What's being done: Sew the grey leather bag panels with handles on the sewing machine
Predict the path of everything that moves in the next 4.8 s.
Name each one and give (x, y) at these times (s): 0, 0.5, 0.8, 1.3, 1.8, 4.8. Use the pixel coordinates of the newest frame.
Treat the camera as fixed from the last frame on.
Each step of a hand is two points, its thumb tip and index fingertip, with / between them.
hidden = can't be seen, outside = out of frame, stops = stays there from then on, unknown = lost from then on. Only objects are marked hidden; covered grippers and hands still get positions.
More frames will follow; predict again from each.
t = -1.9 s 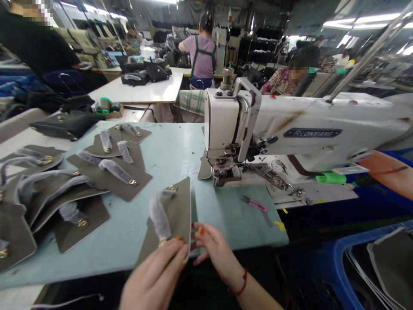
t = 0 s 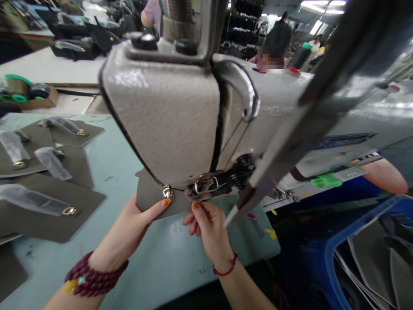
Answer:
grey leather bag panel with plastic-wrapped handle: (169, 189) (168, 189) (166, 190) (163, 194) (161, 191) (164, 219)
left hand: (168, 200)/(166, 189) (171, 206)/(165, 214) (171, 202)/(163, 218) (168, 198)/(153, 218) (168, 197)/(155, 218) (158, 265)/(162, 240)
right hand: (195, 202)/(187, 223) (191, 203)/(182, 223) (190, 201)/(181, 223) (187, 196)/(173, 217) (184, 195)/(174, 219) (218, 215)/(209, 212)

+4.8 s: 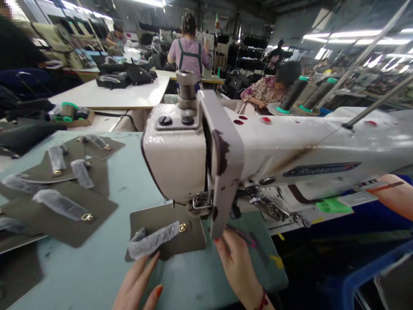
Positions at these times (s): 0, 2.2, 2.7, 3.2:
grey leather bag panel with plastic-wrapped handle: (166, 232) (143, 230) (138, 229) (156, 226)
left hand: (156, 282)/(162, 255) (187, 220)/(176, 217) (187, 213)/(182, 216) unknown
right hand: (218, 233)/(210, 229) (196, 225)/(186, 232) (197, 222)/(186, 228) (195, 210)/(191, 231)

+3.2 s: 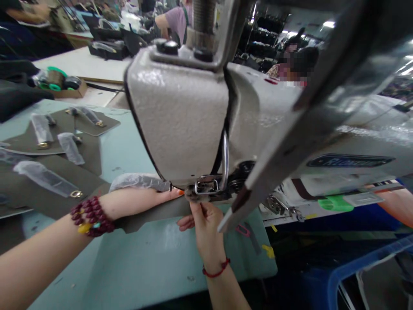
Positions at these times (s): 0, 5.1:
grey leather bag panel with plastic-wrapped handle: (150, 209) (177, 263)
right hand: (193, 196)/(187, 217) (193, 234)/(188, 254)

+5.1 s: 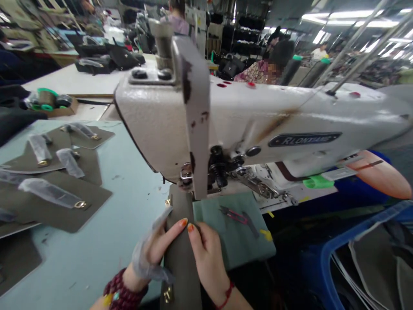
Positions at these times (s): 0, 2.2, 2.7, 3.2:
grey leather bag panel with plastic-wrapped handle: (181, 251) (176, 220) (179, 222) (175, 219)
left hand: (183, 220)/(187, 207) (179, 197)/(182, 193) unknown
right hand: (192, 224)/(190, 243) (192, 195)/(196, 214) (191, 197)/(191, 213) (192, 195)/(192, 210)

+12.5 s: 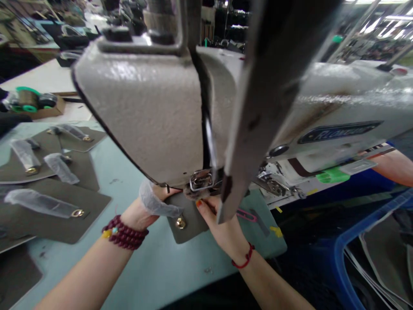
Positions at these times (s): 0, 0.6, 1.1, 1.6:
grey leather bag panel with plastic-wrapped handle: (184, 211) (179, 211) (178, 212) (175, 204)
right hand: (198, 202)/(196, 215) (194, 219)/(195, 234) (201, 223)/(203, 242) (196, 214)/(197, 232)

